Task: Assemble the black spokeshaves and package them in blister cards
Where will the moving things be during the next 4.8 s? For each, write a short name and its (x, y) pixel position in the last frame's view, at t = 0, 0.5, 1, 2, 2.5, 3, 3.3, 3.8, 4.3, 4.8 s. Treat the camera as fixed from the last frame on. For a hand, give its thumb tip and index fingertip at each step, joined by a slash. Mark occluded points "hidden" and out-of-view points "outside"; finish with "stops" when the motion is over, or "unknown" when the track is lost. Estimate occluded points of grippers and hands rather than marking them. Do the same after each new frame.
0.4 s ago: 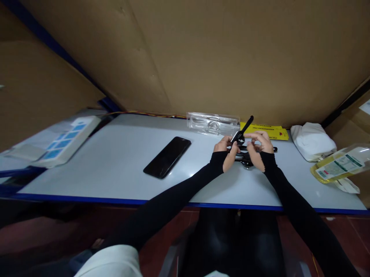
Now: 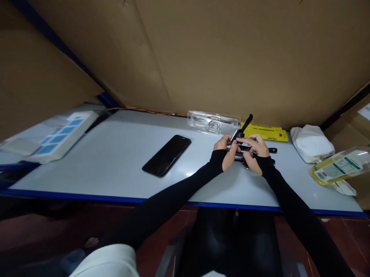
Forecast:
right hand: (246, 152)/(240, 147) (246, 153)/(243, 146) (245, 153)/(242, 148) (240, 150)/(241, 147) (243, 152)/(245, 151) (237, 152)/(244, 151) (240, 150)/(246, 150) (239, 151)/(244, 149) (239, 150)/(245, 148) (236, 152)/(242, 145)

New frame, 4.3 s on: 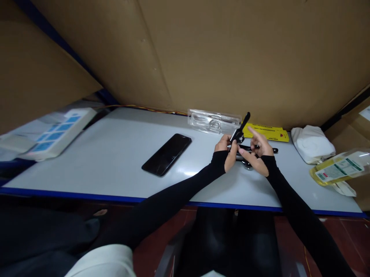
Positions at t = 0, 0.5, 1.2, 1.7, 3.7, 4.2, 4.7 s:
black spokeshave: (238, 135) (239, 135) (239, 138) (240, 140) (259, 146) (253, 137) (223, 143)
left hand: (237, 140)/(236, 142) (237, 141)/(236, 143) (239, 143)/(238, 145) (242, 144)/(238, 147) (244, 153)/(246, 145) (236, 138)/(235, 140) (214, 143)/(211, 149)
right hand: (240, 150)/(246, 148) (237, 152)/(243, 145) (242, 146)/(243, 140) (243, 148)/(242, 149) unknown

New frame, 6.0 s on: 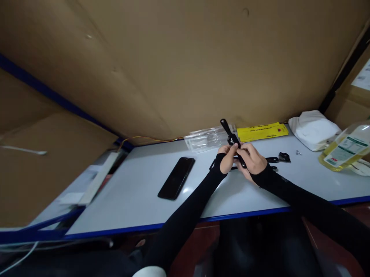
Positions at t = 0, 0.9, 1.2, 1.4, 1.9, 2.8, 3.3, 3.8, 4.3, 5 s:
black spokeshave: (234, 142) (239, 148) (243, 155) (241, 158) (237, 148) (236, 161) stops
left hand: (243, 140)/(243, 148) (243, 155)/(240, 159) unknown
right hand: (237, 161)/(235, 151) (235, 150)/(241, 149) (243, 151)/(242, 153) (241, 158)/(241, 150) (237, 147)/(244, 156) (239, 159)/(237, 156) (245, 157)/(239, 158) (246, 157)/(241, 162) (244, 160)/(239, 161) (244, 158)/(238, 154)

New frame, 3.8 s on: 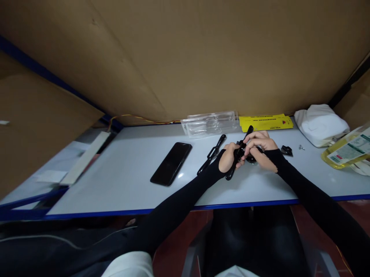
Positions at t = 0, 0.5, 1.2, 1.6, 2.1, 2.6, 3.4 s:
right hand: (248, 147)/(243, 152) (246, 151)/(241, 151) (246, 149)/(240, 144) (248, 147)/(242, 151) (246, 149)/(242, 149) (244, 151)/(240, 143) (248, 149)/(244, 154)

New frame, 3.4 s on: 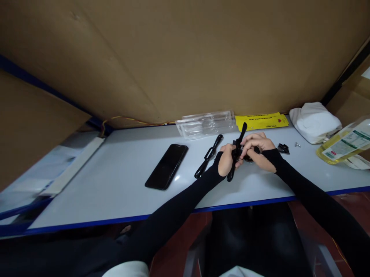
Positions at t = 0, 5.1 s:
black spokeshave: (237, 152) (214, 159)
left hand: (235, 145)/(239, 152) (246, 165)/(243, 158)
right hand: (246, 148)/(242, 154) (240, 157)/(236, 150)

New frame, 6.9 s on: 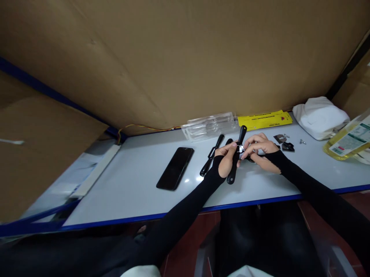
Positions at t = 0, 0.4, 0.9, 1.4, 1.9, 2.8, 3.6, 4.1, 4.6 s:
left hand: (240, 141)/(243, 142) (242, 143)/(247, 145) (241, 141)/(245, 146) (240, 142)/(245, 145) (240, 142)/(245, 145) (241, 143)/(247, 146) (241, 142)/(246, 145) (240, 143)/(247, 146) (241, 142)/(247, 148)
right hand: (245, 152)/(240, 153) (243, 154)/(243, 152) (246, 158)/(245, 159) (245, 156)/(241, 158) (245, 154)/(238, 149) (246, 155)/(238, 150) (244, 156)/(240, 151) (243, 154)/(241, 154) (245, 155)/(238, 151)

